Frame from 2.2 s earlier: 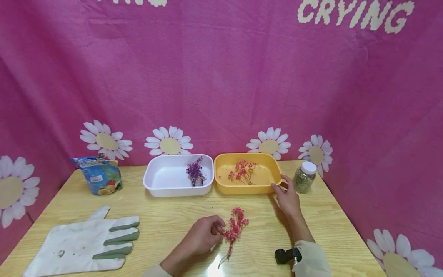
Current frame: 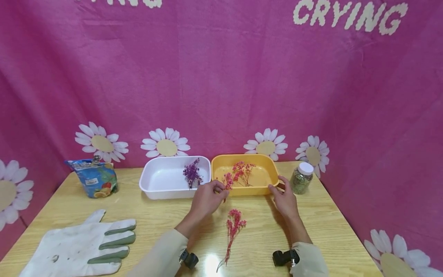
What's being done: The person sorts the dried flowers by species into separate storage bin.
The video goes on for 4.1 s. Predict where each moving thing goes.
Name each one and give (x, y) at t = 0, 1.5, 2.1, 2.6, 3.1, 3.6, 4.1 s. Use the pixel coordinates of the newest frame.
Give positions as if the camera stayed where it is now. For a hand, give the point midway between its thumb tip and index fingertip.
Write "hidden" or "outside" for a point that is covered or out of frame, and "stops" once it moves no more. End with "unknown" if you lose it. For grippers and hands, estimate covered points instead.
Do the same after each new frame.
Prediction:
long-stemmed pink dried flower sprig: (234, 227) (234, 227) (234, 227) (234, 227) (234, 226) (234, 224) (232, 215)
left hand: (230, 189) (228, 181) (232, 204) (234, 221) (235, 232) (231, 232) (228, 222)

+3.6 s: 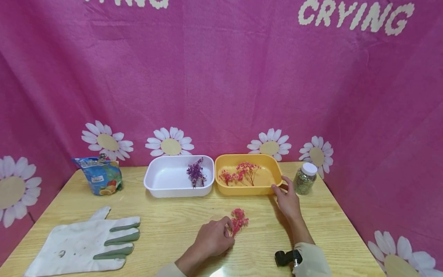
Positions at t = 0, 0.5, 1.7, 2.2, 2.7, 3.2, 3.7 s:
long-stemmed pink dried flower sprig: (237, 223) (236, 214) (230, 176) (233, 171) (231, 166) stops
left hand: (234, 231) (231, 221) (230, 188) (233, 177) (232, 172) (233, 167) (233, 167)

